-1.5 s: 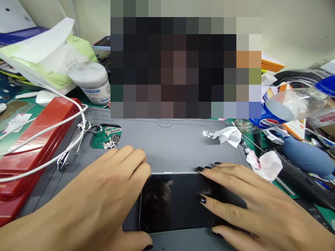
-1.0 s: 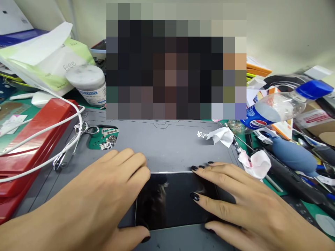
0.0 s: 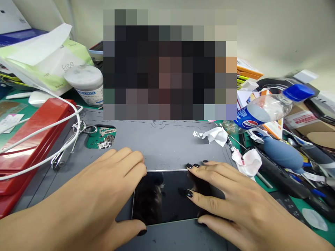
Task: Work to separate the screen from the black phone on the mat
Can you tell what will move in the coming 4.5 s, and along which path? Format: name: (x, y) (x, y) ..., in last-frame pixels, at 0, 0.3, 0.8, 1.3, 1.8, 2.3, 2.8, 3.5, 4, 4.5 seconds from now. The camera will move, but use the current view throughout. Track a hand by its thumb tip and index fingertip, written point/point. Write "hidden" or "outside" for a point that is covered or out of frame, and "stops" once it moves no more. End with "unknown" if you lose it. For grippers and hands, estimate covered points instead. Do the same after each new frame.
white wiping cloth: (216, 135) (216, 135) (217, 136) (205, 147) stops
left hand: (130, 206)/(144, 189) (127, 205)/(137, 186) (135, 198)/(137, 180) (135, 200)/(147, 180) (132, 202)/(145, 177) (131, 201)/(145, 177) (132, 199)/(151, 178) (134, 206)/(152, 180) (134, 201)/(152, 178) (134, 205)/(152, 184)
right hand: (198, 203)/(189, 199) (191, 214)/(186, 191) (219, 147)/(220, 135) (213, 164)/(211, 158) (215, 181)/(217, 182) (256, 187)/(238, 176) (240, 168)/(235, 167) (241, 176)/(230, 177) (235, 175)/(230, 178) (239, 162)/(224, 167)

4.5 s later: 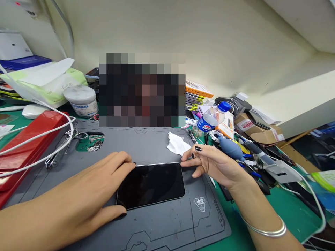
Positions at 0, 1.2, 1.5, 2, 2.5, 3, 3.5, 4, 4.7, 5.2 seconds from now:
left hand: (119, 197)/(135, 177) (119, 199)/(130, 184) (119, 204)/(132, 186) (116, 208)/(130, 185) (117, 202)/(127, 185) (121, 201)/(125, 179) (123, 199)/(123, 179) stops
right hand: (191, 147)/(187, 156) (172, 191)/(161, 175) (179, 185)/(162, 180) (178, 182)/(161, 182) (176, 183)/(161, 183) (175, 185)/(164, 183) stops

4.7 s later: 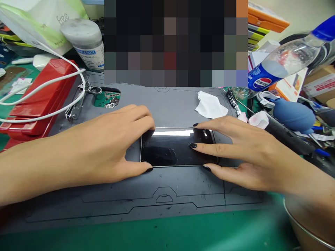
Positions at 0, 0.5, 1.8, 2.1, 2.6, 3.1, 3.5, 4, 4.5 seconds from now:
left hand: (148, 159)/(147, 140) (148, 158)/(147, 141) (149, 159)/(150, 137) (148, 159)/(151, 139) (146, 159)/(150, 143) (147, 160)/(157, 142) (143, 162)/(151, 145) (144, 162)/(151, 145) (144, 163)/(150, 142)

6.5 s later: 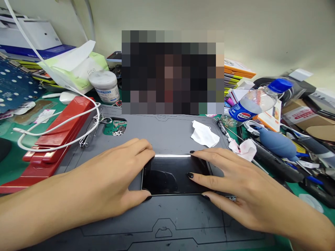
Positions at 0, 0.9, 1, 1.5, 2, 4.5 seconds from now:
left hand: (144, 186)/(150, 171) (142, 186)/(149, 169) (142, 185)/(149, 168) (143, 185)/(149, 168) (143, 186)/(149, 169) (142, 183)/(155, 164)
right hand: (208, 179)/(190, 178) (205, 179)/(189, 179) (204, 178)/(188, 179) (204, 179)/(188, 179) (204, 178)/(188, 179) (233, 168)/(214, 146)

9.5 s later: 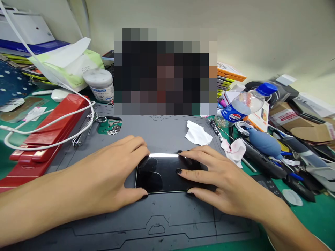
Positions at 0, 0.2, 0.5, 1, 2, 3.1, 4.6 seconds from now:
left hand: (139, 183)/(142, 169) (138, 183)/(142, 169) (137, 183)/(142, 169) (138, 183)/(143, 168) (134, 185)/(143, 166) (138, 183)/(141, 167) (142, 178)/(146, 161)

